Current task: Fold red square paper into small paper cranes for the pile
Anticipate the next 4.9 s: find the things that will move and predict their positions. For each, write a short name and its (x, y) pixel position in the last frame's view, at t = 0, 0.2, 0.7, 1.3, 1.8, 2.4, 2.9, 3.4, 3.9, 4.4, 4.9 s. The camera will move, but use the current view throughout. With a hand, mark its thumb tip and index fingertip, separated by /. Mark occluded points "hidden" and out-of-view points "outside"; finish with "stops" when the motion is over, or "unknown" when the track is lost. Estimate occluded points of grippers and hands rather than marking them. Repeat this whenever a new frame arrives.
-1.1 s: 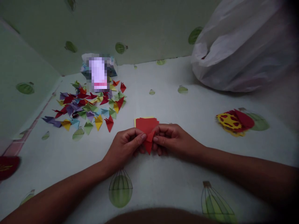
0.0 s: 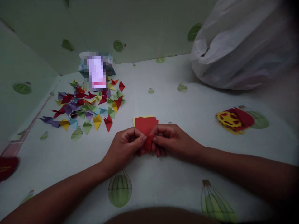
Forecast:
left hand: (150, 136)/(144, 144) (148, 137)/(142, 143) (150, 139)/(146, 145) (146, 133)/(145, 138) (145, 136)/(143, 134) (145, 134)/(145, 136) (145, 135)/(142, 139) (144, 133)/(140, 139) (148, 136)/(147, 139) (148, 137)/(144, 141) (149, 139)/(146, 143)
right hand: (150, 139)/(153, 143) (149, 137)/(151, 141) (146, 139)/(153, 145) (150, 132)/(156, 138) (150, 133)/(155, 138) (149, 134)/(155, 139) (151, 131)/(154, 140) (151, 131)/(157, 139) (148, 136)/(154, 142) (146, 140)/(155, 144) (148, 140)/(155, 147)

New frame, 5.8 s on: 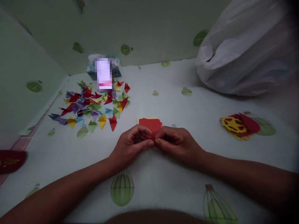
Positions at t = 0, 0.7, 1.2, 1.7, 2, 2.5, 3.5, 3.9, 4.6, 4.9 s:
partly folded red origami paper: (154, 141) (155, 144) (155, 145) (150, 142) (150, 138) (145, 143) (146, 151) (146, 148) (147, 145) (153, 148)
left hand: (154, 141)/(151, 139) (150, 147)/(154, 147) (151, 146)/(155, 146) (148, 135)/(146, 141) (148, 133)/(145, 139) (144, 136)/(142, 144) (150, 145)/(148, 155) (149, 140)/(150, 153) (145, 136)/(143, 146) (147, 140)/(145, 148)
right hand: (156, 141)/(160, 147) (160, 145)/(157, 148) (162, 146)/(156, 149) (153, 138)/(158, 144) (157, 128)/(161, 139) (145, 149)/(149, 150) (144, 159)/(148, 157) (145, 157)/(147, 154) (147, 153)/(149, 152) (151, 152)/(152, 155)

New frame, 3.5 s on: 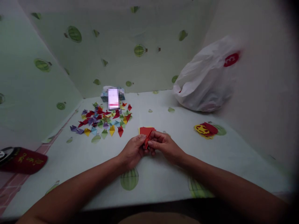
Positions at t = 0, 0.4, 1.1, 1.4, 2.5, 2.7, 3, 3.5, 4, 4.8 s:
partly folded red origami paper: (148, 139) (148, 139) (148, 139) (152, 141) stops
left hand: (150, 135)/(149, 143) (149, 134)/(150, 143) (146, 134)/(145, 141) (148, 136)/(146, 143) (147, 143)/(149, 142) (148, 144)/(147, 149) (149, 145)/(146, 151) (149, 146)/(149, 150) (150, 135)/(150, 141) (151, 137)/(148, 144)
right hand: (147, 142)/(149, 144) (147, 142)/(148, 144) (148, 143)/(149, 144) (150, 144)/(151, 145) (154, 143)/(155, 144) (156, 143)/(155, 142) (157, 141)/(157, 143) (158, 140)/(156, 143) (154, 141)/(150, 144) (154, 139)/(150, 138)

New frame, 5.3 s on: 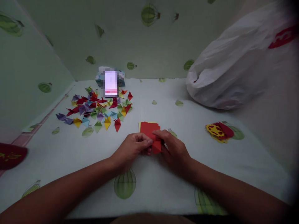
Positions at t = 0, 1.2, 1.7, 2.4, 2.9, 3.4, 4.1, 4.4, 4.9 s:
partly folded red origami paper: (156, 145) (159, 143) (159, 142) (156, 138) (158, 142) (157, 141) (154, 139) (155, 139) (154, 136)
left hand: (156, 140)/(150, 146) (157, 143)/(158, 134) (156, 145)/(153, 147) (155, 141)/(151, 143) (157, 144)/(154, 148) (154, 141)/(151, 143) stops
right hand: (159, 141)/(153, 136) (160, 139)/(159, 132) (160, 138)/(160, 138) (159, 137)/(159, 143) (160, 138)/(162, 144) (160, 137)/(159, 144) stops

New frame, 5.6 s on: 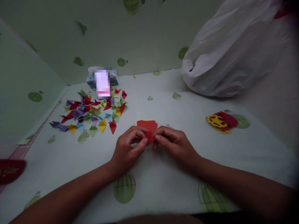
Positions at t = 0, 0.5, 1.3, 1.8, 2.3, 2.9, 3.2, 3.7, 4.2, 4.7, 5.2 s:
partly folded red origami paper: (149, 137) (149, 137) (150, 138) (152, 139) (150, 141) (150, 144) (151, 146) (151, 147) stops
left hand: (146, 139)/(145, 143) (146, 138)/(145, 143) (146, 139)/(146, 143) (147, 142)/(149, 146) (147, 138)/(147, 135) (149, 139)/(150, 142) (151, 140)/(151, 142) (151, 140)/(152, 144) (151, 141)/(152, 144) (150, 140)/(148, 144) (150, 143)/(149, 146)
right hand: (155, 137)/(155, 144) (155, 138)/(155, 142) (154, 141)/(155, 142) (154, 137)/(157, 146) (155, 139)/(155, 148) (155, 141)/(154, 149) (155, 142)/(155, 150) (155, 142)/(155, 149) (154, 142)/(156, 151) (154, 142)/(152, 146) (151, 146)/(154, 151)

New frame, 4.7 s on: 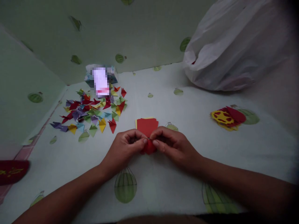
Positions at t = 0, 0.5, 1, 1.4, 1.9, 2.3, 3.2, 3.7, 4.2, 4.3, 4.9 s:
partly folded red origami paper: (149, 146) (149, 148) (148, 147) (148, 148) (149, 148) (149, 148) (150, 147) (148, 140) (149, 143) (149, 144) (149, 139)
left hand: (150, 140)/(148, 144) (150, 142)/(148, 146) (149, 140)/(146, 144) (151, 141)/(148, 145) (151, 142)/(151, 145) (152, 141)/(152, 145) (152, 141)/(149, 144) (145, 134)/(144, 136) (148, 138)/(147, 142) (149, 139)/(148, 143) (150, 142)/(144, 135)
right hand: (154, 142)/(152, 146) (150, 146)/(154, 151) (148, 151)/(152, 152) (150, 146)/(151, 150) (152, 144)/(154, 149) (153, 144)/(156, 148) (153, 140)/(157, 146) (156, 133)/(155, 147) (152, 143)/(155, 149) (150, 144)/(154, 150) (152, 141)/(155, 147)

